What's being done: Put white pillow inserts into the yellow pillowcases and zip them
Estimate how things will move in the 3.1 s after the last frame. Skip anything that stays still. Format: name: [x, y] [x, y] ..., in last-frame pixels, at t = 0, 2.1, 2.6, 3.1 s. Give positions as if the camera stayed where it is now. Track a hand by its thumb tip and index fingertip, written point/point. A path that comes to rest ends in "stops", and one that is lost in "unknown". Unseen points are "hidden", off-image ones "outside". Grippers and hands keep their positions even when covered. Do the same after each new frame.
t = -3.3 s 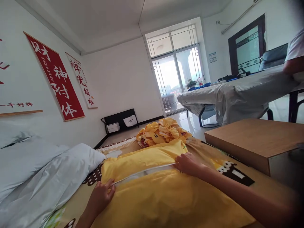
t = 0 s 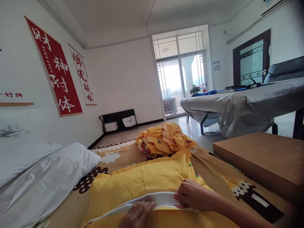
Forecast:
pillow in yellow pillowcase: [145, 204] [125, 203] [123, 204] [122, 207]
right hand: [176, 198]/[182, 205] [177, 182]/[181, 192] unknown

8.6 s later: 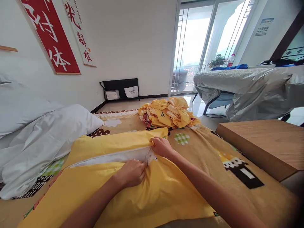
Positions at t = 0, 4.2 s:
pillow in yellow pillowcase: [119, 174] [119, 161]
right hand: [154, 145]/[150, 142] [160, 145]/[155, 141]

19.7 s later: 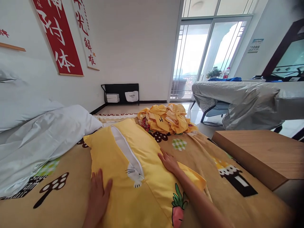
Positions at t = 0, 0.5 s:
pillow in yellow pillowcase: [133, 170] [127, 165]
right hand: [159, 153]/[160, 148] [152, 151]/[157, 156]

